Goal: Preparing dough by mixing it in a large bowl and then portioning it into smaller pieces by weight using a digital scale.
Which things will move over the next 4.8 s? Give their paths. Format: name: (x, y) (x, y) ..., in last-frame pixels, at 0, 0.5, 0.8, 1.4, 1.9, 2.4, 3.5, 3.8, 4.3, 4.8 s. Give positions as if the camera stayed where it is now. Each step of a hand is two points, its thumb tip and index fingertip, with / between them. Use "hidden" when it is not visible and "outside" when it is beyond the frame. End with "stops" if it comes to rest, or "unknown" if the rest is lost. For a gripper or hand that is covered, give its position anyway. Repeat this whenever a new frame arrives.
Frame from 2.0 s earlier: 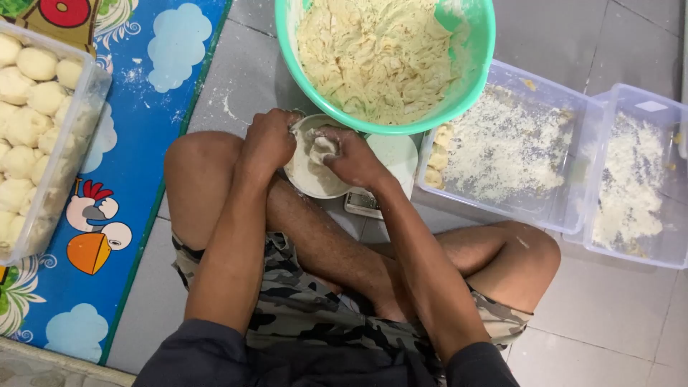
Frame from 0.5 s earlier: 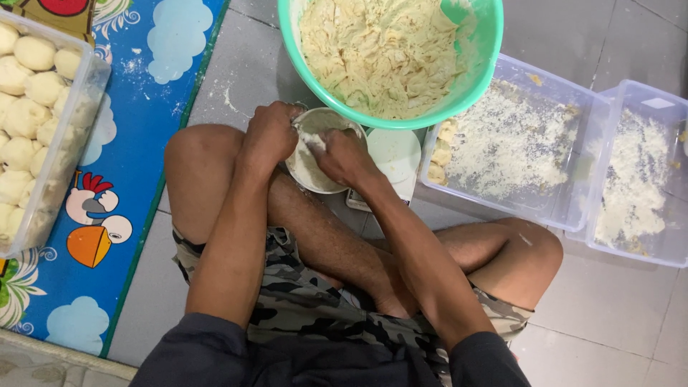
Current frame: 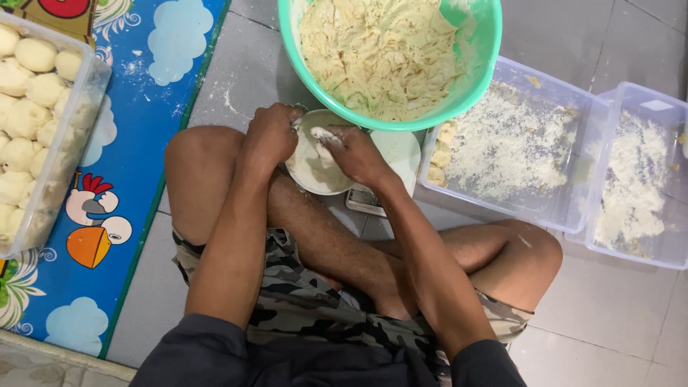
flour-coated dough ball: (324, 140) (325, 138) (325, 145) (326, 146) (318, 147) (333, 139) (326, 140) (325, 148) (346, 162) (532, 162)
right hand: (323, 139)/(324, 153) (334, 133)/(324, 146) (313, 159)/(323, 139) (327, 152)/(321, 148) (322, 147)/(307, 138) (325, 149)/(331, 130) (315, 138)/(326, 158) (317, 147)/(317, 153) (332, 157)/(334, 156) (534, 143)/(521, 151)

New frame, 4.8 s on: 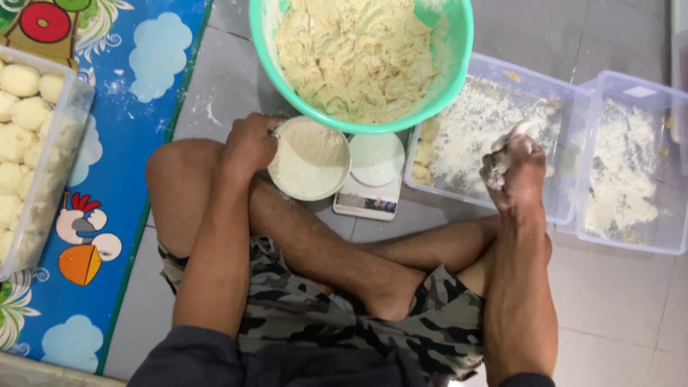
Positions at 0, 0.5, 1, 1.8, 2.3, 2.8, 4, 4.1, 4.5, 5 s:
flour-coated dough ball: (507, 156) (481, 160) (470, 153) (446, 175) (441, 177) (441, 177) (441, 177) (441, 177) (441, 177) hidden
sticky dough portion: hidden hidden hidden hidden hidden hidden hidden hidden (375, 39) (342, 9)
left hand: (277, 136)/(284, 122) (279, 136)/(285, 120) (278, 137)/(286, 122) (276, 136)/(285, 121) (276, 136)/(284, 120) (277, 128)/(276, 105) (286, 97)/(290, 91) stops
right hand: (509, 137)/(496, 146) (495, 132)/(480, 164) (476, 144)/(474, 133) (448, 185)/(447, 168) (458, 182)/(449, 177) (454, 163)/(451, 155) (368, 63)/(358, 60) (375, 63)/(367, 66) (374, 44)/(370, 30) (321, 5)/(344, 15)

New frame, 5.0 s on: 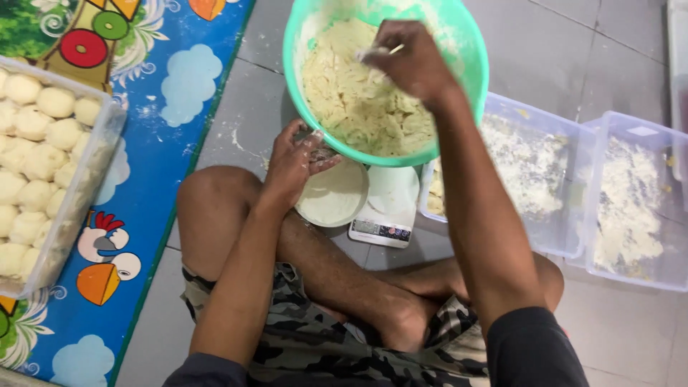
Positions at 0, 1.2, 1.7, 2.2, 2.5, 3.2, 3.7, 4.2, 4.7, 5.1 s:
sticky dough portion: (378, 56) (333, 97) (368, 73) (366, 74) (377, 74) (348, 90) (390, 34) (445, 82) (417, 187) (389, 193)
left hand: (322, 132)/(321, 125) (324, 139)/(320, 132) (323, 136)/(322, 126) (324, 136)/(323, 127) (326, 134)/(324, 124) (323, 135)/(320, 123) (325, 134)/(321, 125) (325, 135)/(327, 127) (387, 201)/(394, 178) (382, 195)/(381, 175)
right hand: (359, 52)/(380, 61) (330, 114)/(325, 107) (394, 73)/(377, 59) (365, 71)/(351, 54) (371, 66)/(377, 59) (341, 100)/(334, 97) outside/(394, 4) (456, 91)/(457, 72) (424, 211)/(430, 188) (406, 221)/(399, 213)

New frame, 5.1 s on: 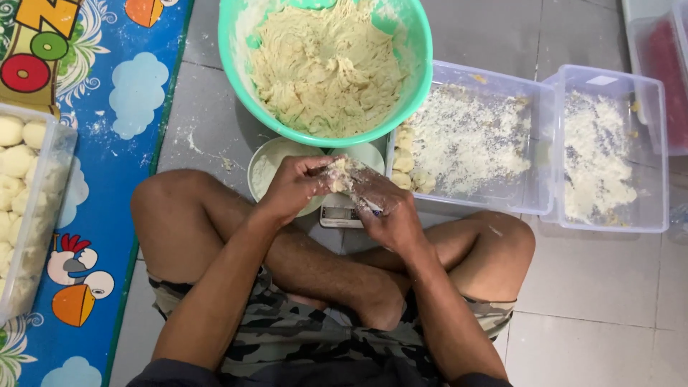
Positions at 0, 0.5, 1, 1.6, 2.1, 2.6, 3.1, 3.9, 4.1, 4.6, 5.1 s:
sticky dough portion: (341, 175) (339, 179) (346, 175) (350, 190) (375, 173) (352, 175) (356, 173) (356, 169) (359, 168) stops
left hand: (336, 178)/(335, 158) (334, 171)/(337, 159) (337, 173)/(338, 147) (343, 186)/(352, 143) (346, 191)/(354, 159) (339, 176)/(344, 166) (345, 172)/(356, 157) (348, 170)/(348, 162) (347, 172)/(352, 156) (354, 175)/(353, 151) (326, 180)/(332, 174)
right hand: (358, 199)/(350, 192) (346, 206)/(347, 191) (387, 177)/(436, 149) (348, 205)/(359, 176) (373, 186)/(394, 147) (350, 190)/(366, 145) (366, 176)/(379, 139) (399, 163)/(428, 130) (382, 169)/(389, 151) (368, 177)/(366, 151) (394, 163)/(406, 145)

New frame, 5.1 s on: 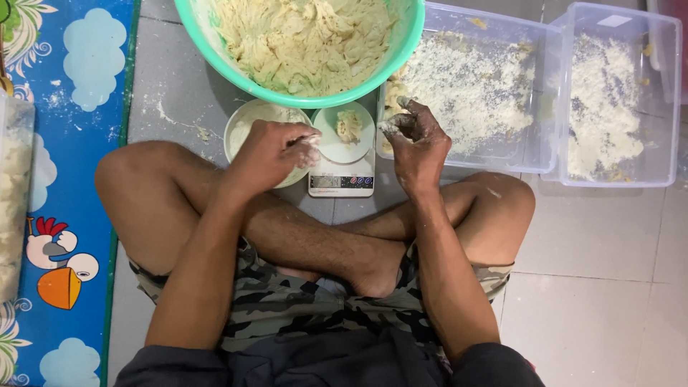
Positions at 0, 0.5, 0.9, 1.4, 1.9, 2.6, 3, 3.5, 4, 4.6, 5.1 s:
sticky dough portion: (348, 126) (348, 126) (348, 130) (356, 119) (312, 154) (287, 139) (294, 139) (301, 145) (293, 144) (272, 122) (268, 157)
small pinch of dough: hidden hidden hidden hidden hidden (353, 51) (348, 39) (312, 128) hidden hidden hidden
left hand: (310, 147)/(317, 140) (270, 141)/(291, 120) (233, 97)/(241, 90) (232, 102)/(243, 92) (317, 143)/(314, 125) (288, 131)/(298, 122) (296, 132)/(306, 122) (300, 120)/(315, 128) (288, 136)/(292, 107) (278, 139)/(285, 128) (268, 156)/(267, 139)
right hand: (386, 125)/(399, 104) (379, 125)/(393, 100) (352, 141)/(351, 122) (361, 132)/(358, 109) (323, 166)/(320, 132) (370, 44)/(351, 29) (352, 32)/(352, 9) (323, 137)/(315, 144) (303, 162)/(307, 136) (312, 148)/(314, 136) (282, 170)/(277, 154)

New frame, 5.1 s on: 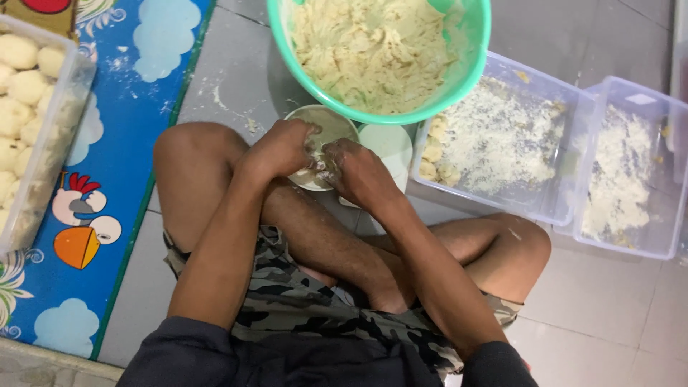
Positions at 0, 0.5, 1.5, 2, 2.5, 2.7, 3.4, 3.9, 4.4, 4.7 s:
sticky dough portion: (319, 157) (318, 139) (315, 147) (317, 148) (310, 151) (306, 161) (305, 145) (303, 157) (319, 147) (318, 135)
left hand: (317, 156)/(316, 140) (284, 112)/(279, 89) (280, 123)/(278, 124) (281, 121)/(279, 123) (281, 119)/(280, 122) (281, 118)/(279, 119) (281, 121)/(281, 122) (279, 120)/(282, 122) (284, 116)/(282, 117) (311, 147)/(314, 125)
right hand: (328, 171)/(327, 156) (322, 146)/(314, 142) (323, 155)/(312, 140) (325, 157)/(322, 158) (317, 151)/(300, 147) (328, 169)/(304, 145) (305, 162)/(318, 157) (305, 165)/(290, 155) (332, 149)/(310, 135) (309, 144)/(311, 127)

